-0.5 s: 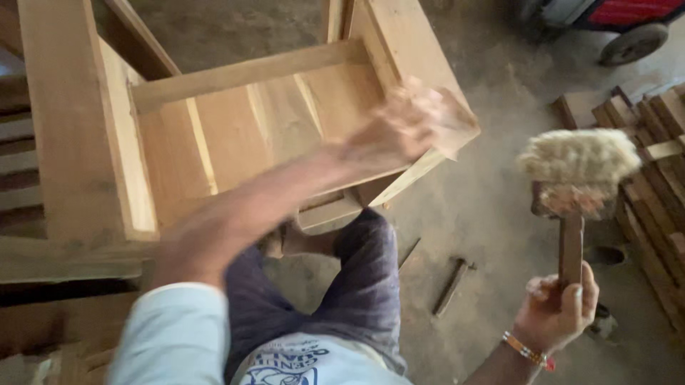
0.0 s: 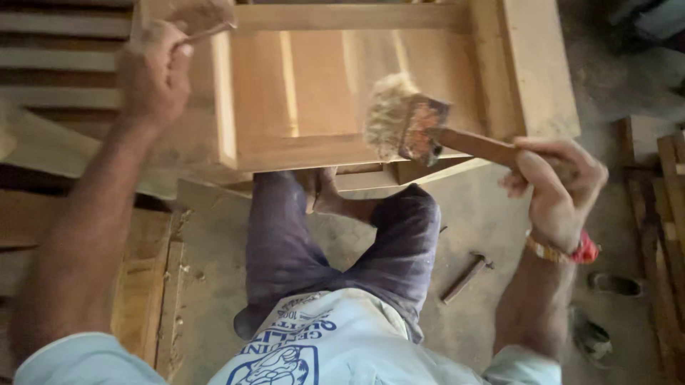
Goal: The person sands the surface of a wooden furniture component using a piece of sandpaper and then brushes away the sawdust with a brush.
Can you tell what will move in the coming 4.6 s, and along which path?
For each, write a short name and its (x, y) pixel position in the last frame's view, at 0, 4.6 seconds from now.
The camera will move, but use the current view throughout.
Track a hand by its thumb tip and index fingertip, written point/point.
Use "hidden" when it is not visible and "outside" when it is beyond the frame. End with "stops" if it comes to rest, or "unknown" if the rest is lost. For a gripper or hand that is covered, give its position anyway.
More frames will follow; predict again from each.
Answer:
wooden-handled brush with pale bristles: (433, 132) (476, 8)
folded reddish-brown sandpaper: (203, 19) (194, 30)
left hand: (187, 45)/(187, 46) (169, 65)/(168, 63)
right hand: (529, 154)/(520, 148) (461, 20)/(474, 16)

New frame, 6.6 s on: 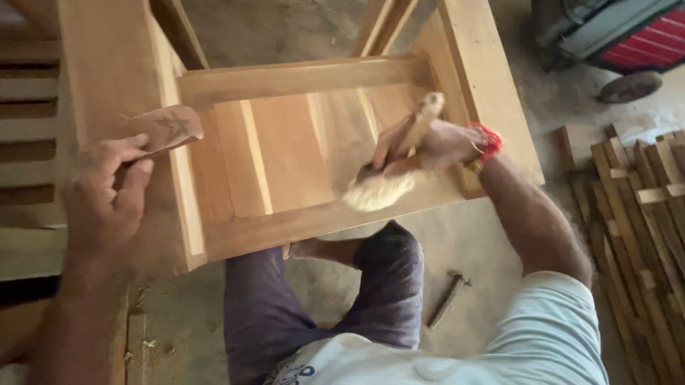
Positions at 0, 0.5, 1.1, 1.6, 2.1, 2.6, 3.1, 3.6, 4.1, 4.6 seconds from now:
wooden-handled brush with pale bristles: (391, 160) (285, 176) (313, 77) (242, 38) (236, 71) (250, 76) (309, 53) (398, 77) (366, 120) (377, 95)
folded reddish-brown sandpaper: (166, 129) (160, 128) (142, 122) (134, 120) (135, 120) (128, 112) (132, 114) (138, 125) (139, 117) (136, 120)
left hand: (144, 159)/(142, 157) (142, 158)/(141, 149) (133, 155)/(129, 144) (122, 153)/(118, 147) (118, 153)/(119, 155) (114, 147)/(115, 150) (120, 149)/(121, 147) (123, 158)/(123, 155) (123, 147)/(121, 146) (119, 150)/(117, 151)
right hand: (388, 159)/(381, 149) (325, 182)/(306, 170) (325, 90)/(318, 81) (247, 76)/(245, 66) (224, 62)/(224, 55) (250, 66)/(255, 56) (309, 77)/(312, 71) (388, 84)/(392, 77) (395, 131)/(367, 128) (381, 136)/(397, 109)

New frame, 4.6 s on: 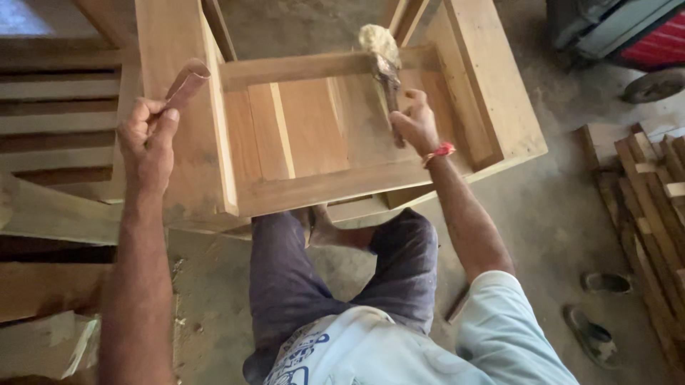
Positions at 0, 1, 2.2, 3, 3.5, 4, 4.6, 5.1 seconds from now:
wooden-handled brush with pale bristles: (387, 77) (418, 39) (266, 138) (333, 179) (474, 130) (415, 5) outside (305, 26)
left hand: (173, 110)/(171, 112) (171, 117)/(170, 117) (170, 110)/(168, 114) (173, 121)/(172, 120) (179, 118)/(180, 116) (184, 116)/(184, 105) (183, 116)/(183, 109) (175, 112)/(176, 109)
right hand: (392, 114)/(406, 89) (415, 91)/(423, 62) (259, 129)/(263, 120) (317, 182)/(318, 160) (463, 132)/(464, 127) (409, 9)/outside outside (300, 39)/(304, 34)

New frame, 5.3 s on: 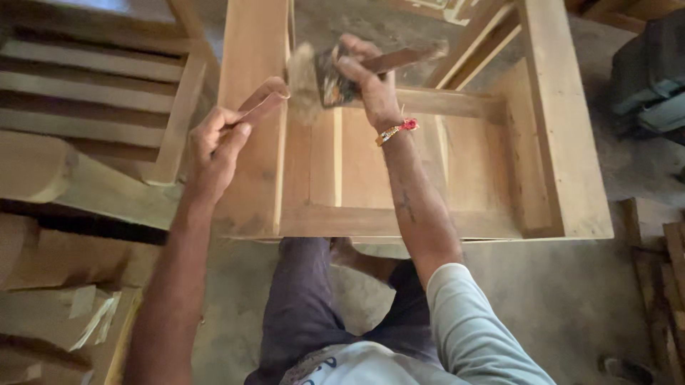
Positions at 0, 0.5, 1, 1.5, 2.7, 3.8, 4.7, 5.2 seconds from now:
wooden-handled brush with pale bristles: (348, 73) (333, 27) (249, 59) (249, 66) stops
folded reddish-brown sandpaper: (262, 103) (252, 97) (197, 84) (275, 116) (362, 227) (315, 196) (292, 131) (293, 95)
left hand: (245, 126)/(246, 123) (229, 122)/(230, 123) (196, 116)/(196, 114) (272, 143)/(266, 136) (339, 227)/(348, 222) (294, 238)/(286, 229) (229, 171)/(226, 159) (230, 173)/(227, 163)
right hand: (345, 68)/(345, 46) (318, 26)/outside (273, 89)/(241, 42) (392, 211)/(386, 193) (439, 219)/(433, 195) (309, 205)/(312, 191) (293, 131)/(293, 122) (292, 97)/(300, 77)

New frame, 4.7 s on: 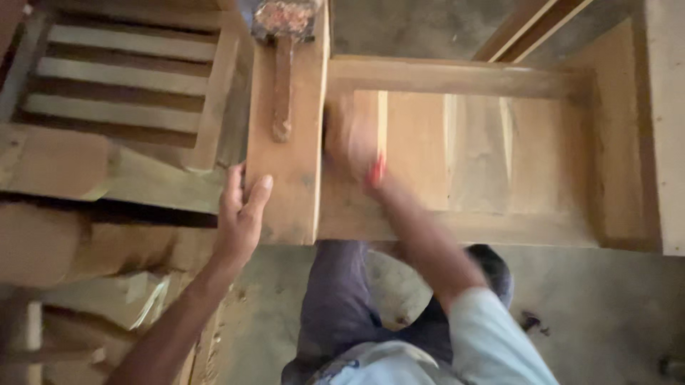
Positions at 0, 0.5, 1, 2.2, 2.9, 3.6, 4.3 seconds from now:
folded reddish-brown sandpaper: (331, 123) (333, 82) (331, 78) (329, 96) (327, 177) (335, 118) (336, 66)
right hand: (333, 124)/(332, 112) (332, 84)/(341, 60) (332, 64)/(338, 58) (332, 96)/(340, 70) (335, 171)/(338, 147) (334, 115)/(343, 91) (337, 60)/(344, 42)

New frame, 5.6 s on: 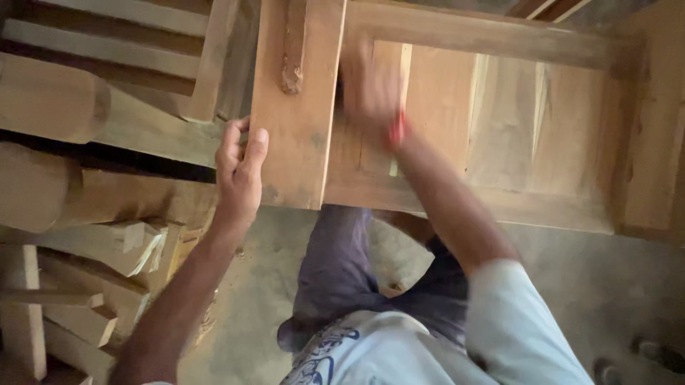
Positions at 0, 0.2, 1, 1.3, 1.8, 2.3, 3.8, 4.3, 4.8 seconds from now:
folded reddish-brown sandpaper: (341, 86) (337, 144) (336, 160) (336, 165) (343, 83) hidden (337, 163) (340, 113) (345, 103)
right hand: (350, 73)/(355, 52) (351, 98)/(356, 80) (342, 29)/(357, 24) (344, 165)/(345, 154) (338, 84)/(353, 59) outside (341, 148)/(343, 126) (348, 101)/(353, 85) (345, 101)/(349, 83)

